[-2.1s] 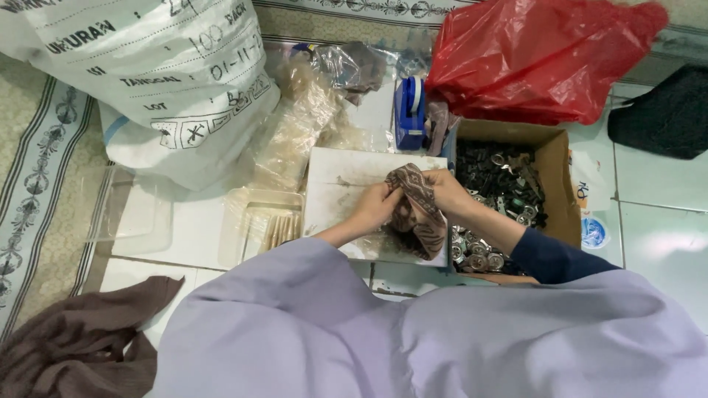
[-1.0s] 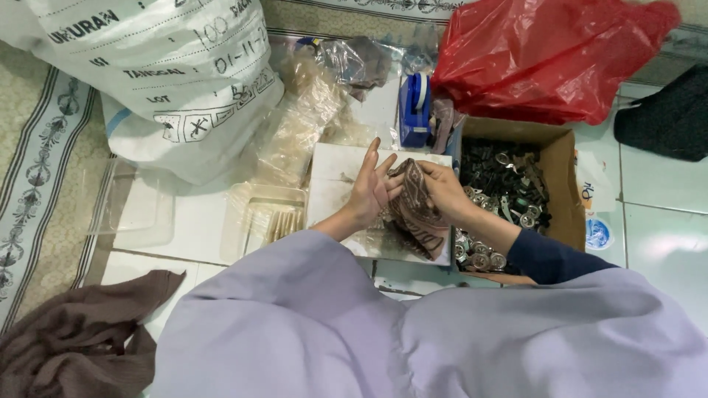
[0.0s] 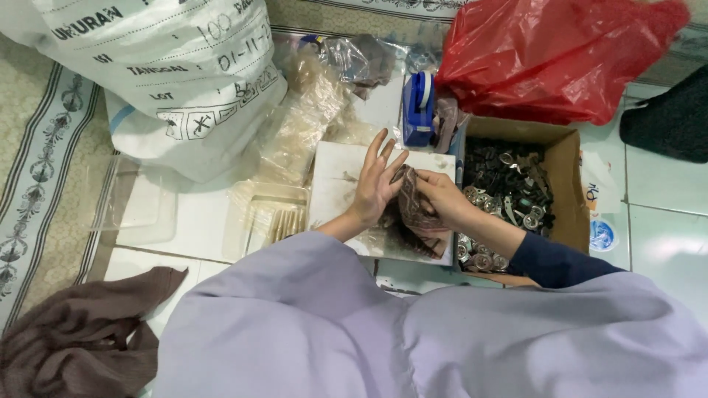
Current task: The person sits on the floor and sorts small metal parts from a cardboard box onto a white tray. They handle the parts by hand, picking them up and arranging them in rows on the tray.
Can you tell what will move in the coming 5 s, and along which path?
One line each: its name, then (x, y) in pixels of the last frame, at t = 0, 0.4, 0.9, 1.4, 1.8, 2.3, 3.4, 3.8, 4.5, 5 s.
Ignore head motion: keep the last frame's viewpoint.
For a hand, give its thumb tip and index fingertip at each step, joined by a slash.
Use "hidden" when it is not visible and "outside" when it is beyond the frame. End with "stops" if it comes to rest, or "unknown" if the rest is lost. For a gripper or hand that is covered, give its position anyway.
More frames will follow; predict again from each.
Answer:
brown patterned cloth: (418, 212) (416, 210) (431, 195) (417, 208) (419, 207) (417, 206) (376, 98) (379, 88) (375, 117) (375, 117)
left hand: (384, 155)/(383, 129) (382, 156)/(387, 132) (366, 152)/(376, 132) (377, 155)/(399, 144) (389, 160)/(399, 142) (393, 163)/(398, 153) (372, 102)/(363, 100) (369, 99)/(365, 91) (438, 129)/(436, 110) (488, 217)/(492, 185)
right hand: (409, 179)/(400, 180) (411, 176)/(398, 181) (450, 137)/(438, 142) (409, 170)/(404, 158) (421, 164)/(409, 171) (442, 171)/(437, 169) (388, 104)/(390, 95) (391, 87)/(394, 83) (439, 132)/(438, 121) (486, 220)/(489, 198)

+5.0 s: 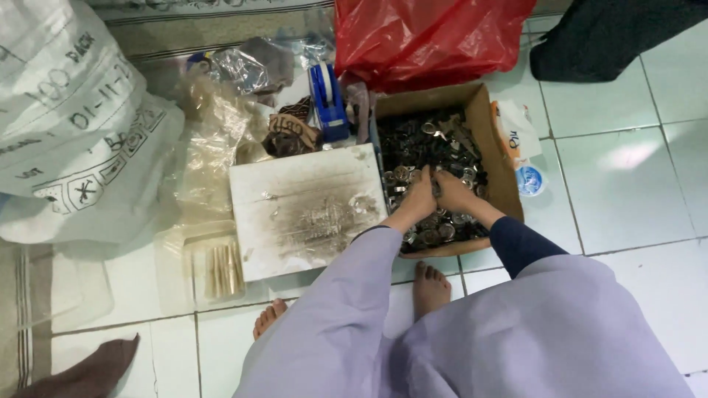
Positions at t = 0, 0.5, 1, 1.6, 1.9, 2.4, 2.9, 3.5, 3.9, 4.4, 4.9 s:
round silver metal part: hidden hidden hidden hidden hidden hidden (432, 188) (389, 155) (345, 163) (337, 166) (337, 166)
left hand: (431, 198)/(427, 165) (409, 229)/(419, 198) (415, 215)/(419, 204) (411, 224)/(427, 205) (420, 204)/(423, 193) (422, 181)/(422, 174) (431, 185)/(428, 176) (385, 155)/(382, 141) (342, 169)/(339, 154) (347, 193)/(334, 162) (392, 174)/(389, 137)
right hand: (433, 200)/(431, 176) (434, 232)/(432, 189) (445, 212)/(450, 199) (445, 221)/(445, 209) (438, 211)/(441, 202) (435, 201)/(441, 196) (436, 191)/(438, 189) (394, 159)/(395, 155) (357, 174)/(351, 159) (346, 187)/(338, 166) (396, 140)/(406, 107)

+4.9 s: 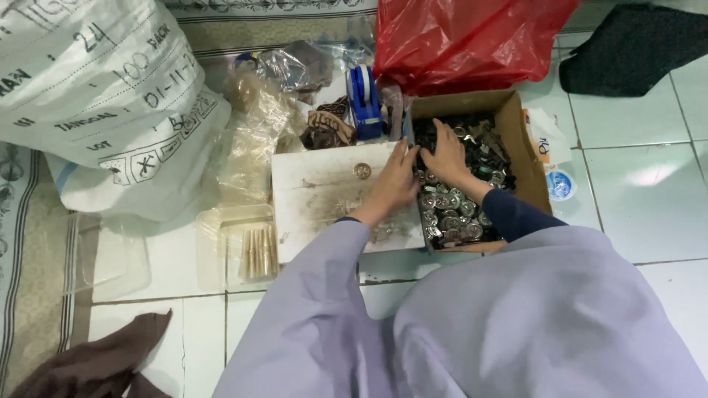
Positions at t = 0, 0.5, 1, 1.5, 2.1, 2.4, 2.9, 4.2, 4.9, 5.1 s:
round silver metal part: hidden hidden hidden hidden (459, 180) (457, 182) (432, 157) (341, 179) (345, 174) (345, 174)
left hand: (417, 182)/(417, 146) (456, 222)/(459, 186) (439, 211)/(443, 192) (456, 196)/(450, 187) (457, 182)/(452, 186) (453, 183)/(448, 179) (430, 159)/(419, 141) (353, 206)/(346, 179) (356, 198)/(345, 175) (365, 194)/(357, 172)
right hand: (423, 149)/(435, 119) (469, 219)/(465, 186) (459, 213)/(459, 188) (457, 197)/(468, 203) (459, 182)/(462, 181) (462, 183)/(462, 186) (434, 164)/(436, 162) (366, 205)/(357, 179) (365, 203)/(359, 176) (378, 185)/(376, 161)

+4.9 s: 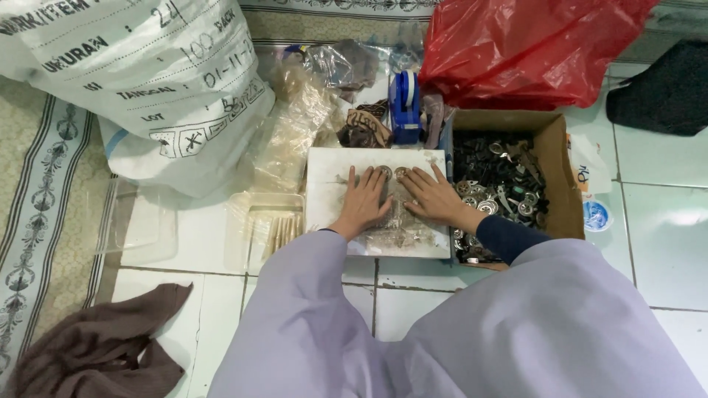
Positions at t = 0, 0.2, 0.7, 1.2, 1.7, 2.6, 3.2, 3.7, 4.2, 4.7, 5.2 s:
round silver metal part: hidden hidden hidden hidden (483, 203) (437, 159) (375, 183) (369, 167) stops
left hand: (393, 197)/(385, 173) (402, 195)/(397, 172) (471, 219)/(478, 196) (453, 231)/(460, 209) (459, 218)/(462, 210) (427, 165)/(424, 160) (380, 193)/(373, 179) (378, 186)/(373, 168) (384, 198)/(385, 173) (389, 199)/(385, 173) (467, 211)/(473, 188)
right hand: (401, 204)/(399, 176) (416, 188)/(418, 164) (472, 221)/(481, 192) (481, 234)/(474, 213) (477, 209)/(475, 207) (457, 162)/(456, 160) (390, 195)/(384, 181) (388, 198)/(383, 178) (397, 193)/(394, 171) (397, 192)/(397, 171) (475, 164)/(487, 152)

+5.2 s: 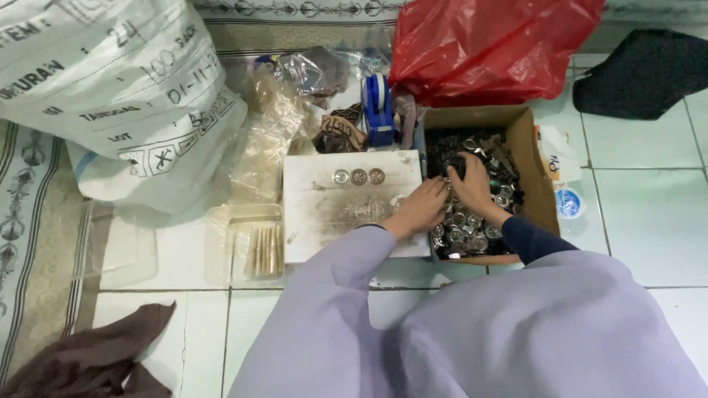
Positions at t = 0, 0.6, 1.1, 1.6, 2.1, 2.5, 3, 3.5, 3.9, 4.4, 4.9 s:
round silver metal part: hidden hidden hidden (454, 211) (460, 209) (458, 204) (456, 195) (389, 203) (385, 194) (381, 188) (382, 187)
left hand: (446, 212)/(450, 189) (439, 241)/(445, 214) (435, 235)/(438, 232) (441, 233)/(441, 229) (448, 233)/(451, 212) (452, 201)/(451, 197) (455, 194)/(449, 190) (388, 203)/(377, 180) (359, 197)/(362, 175) (370, 203)/(368, 174) (371, 202)/(369, 172)
right hand: (449, 165)/(460, 152) (460, 250)/(458, 225) (463, 241)/(462, 213) (462, 242)/(456, 222) (459, 218)/(460, 216) (466, 198)/(465, 200) (468, 192)/(464, 194) (394, 200)/(394, 199) (389, 190)/(389, 184) (385, 194)/(378, 183) (385, 195)/(378, 180)

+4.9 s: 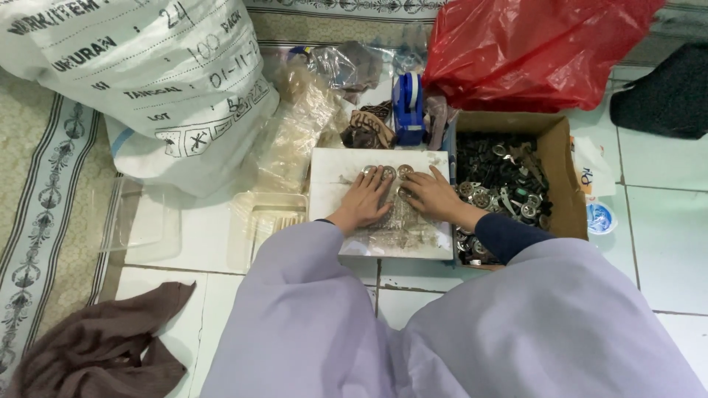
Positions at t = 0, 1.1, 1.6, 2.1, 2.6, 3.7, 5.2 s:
round silver metal part: hidden hidden (476, 198) (475, 204) (485, 189) (393, 189) (373, 194)
left hand: (392, 206)/(393, 175) (485, 198)/(494, 181) (470, 233)/(475, 210) (472, 234)/(467, 215) (490, 192)/(476, 183) (388, 193)/(392, 175) (468, 239)/(473, 219)
right hand: (407, 199)/(401, 184) (495, 198)/(501, 187) (491, 242)/(488, 214) (484, 217)/(483, 211) (498, 194)/(494, 182) (406, 192)/(403, 174) (488, 251)/(492, 228)

